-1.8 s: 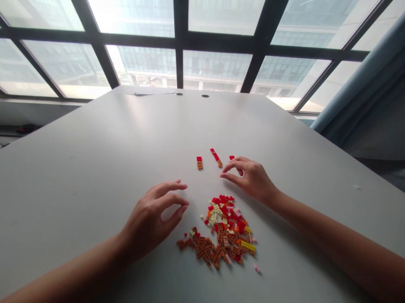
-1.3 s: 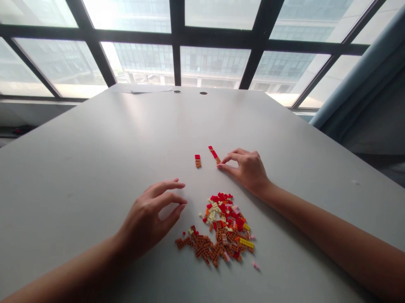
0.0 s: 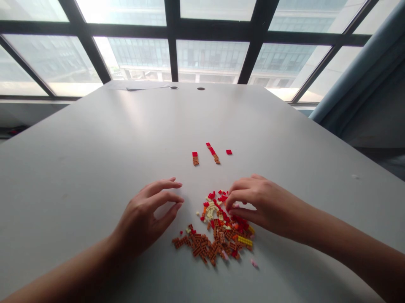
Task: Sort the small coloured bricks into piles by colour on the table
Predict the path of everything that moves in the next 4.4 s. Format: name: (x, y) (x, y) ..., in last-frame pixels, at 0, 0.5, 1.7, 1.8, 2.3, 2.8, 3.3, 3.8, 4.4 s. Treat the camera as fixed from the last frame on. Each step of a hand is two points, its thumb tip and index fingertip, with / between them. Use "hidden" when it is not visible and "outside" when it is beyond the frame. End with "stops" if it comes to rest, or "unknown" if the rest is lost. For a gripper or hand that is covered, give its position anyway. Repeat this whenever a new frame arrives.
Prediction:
right hand: (230, 209)/(229, 213) (218, 199)/(223, 202) (222, 163)/(223, 163) (223, 167)/(223, 167) (214, 222)/(206, 222) (203, 239)/(210, 248) (203, 227)/(198, 230) (202, 227)/(205, 234) (200, 232)/(206, 240)

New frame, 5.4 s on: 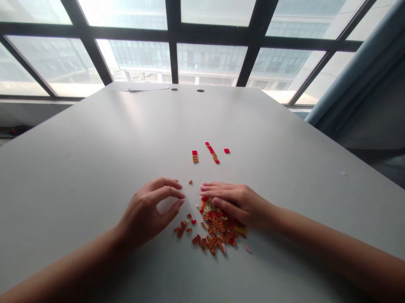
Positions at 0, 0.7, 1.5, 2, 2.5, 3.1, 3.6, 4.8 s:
left hand: (180, 198)/(183, 198) (179, 224)/(184, 229) (181, 211)/(186, 209) (180, 210)/(184, 211) stops
right hand: (215, 202)/(199, 196) (235, 216)/(223, 213) (224, 204)/(219, 207) (220, 210)/(218, 212) (200, 177)/(196, 178) (202, 180)/(196, 184) (198, 179)/(193, 185) (213, 182)/(213, 183)

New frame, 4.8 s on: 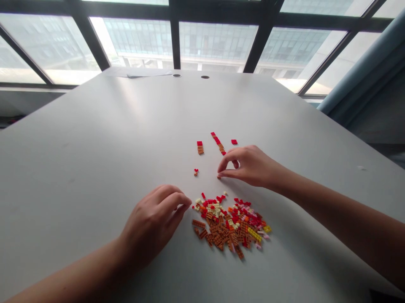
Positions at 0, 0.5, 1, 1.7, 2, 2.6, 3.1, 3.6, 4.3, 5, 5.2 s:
small brown brick: (219, 177) (195, 165) stops
small red brick: hidden hidden hidden (218, 198) (216, 193) (196, 169) stops
left hand: (185, 203)/(190, 206) (186, 205)/(192, 208) (186, 206)/(191, 206) (186, 205)/(191, 206) (186, 204)/(191, 207) (185, 204)/(191, 207) (186, 204)/(190, 205) (185, 203)/(189, 206) (184, 203)/(187, 205) (183, 200)/(188, 201) (181, 197)/(187, 197)
right hand: (219, 174)/(219, 175) (212, 170)/(209, 172) (236, 199)/(226, 200) (232, 199)/(224, 200) (227, 192)/(216, 194) (217, 165)/(200, 162) (235, 179)/(221, 193) (235, 189)/(230, 213) (218, 167)/(195, 172) (218, 191)/(199, 205) (208, 196)/(196, 200)

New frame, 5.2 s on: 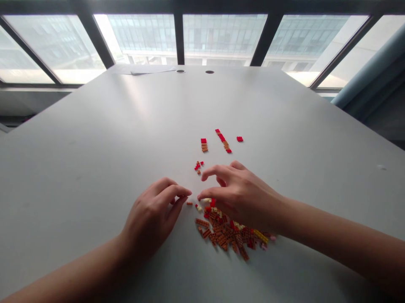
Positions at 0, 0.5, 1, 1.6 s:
small brown brick: hidden (191, 209) (186, 217) (201, 172)
left hand: (184, 196)/(190, 195) (183, 196)/(189, 197) (171, 188)/(180, 187) (176, 192)/(184, 189)
right hand: (212, 195)/(200, 199) (199, 200)/(198, 202) (190, 212)/(193, 219) (205, 172)/(201, 174)

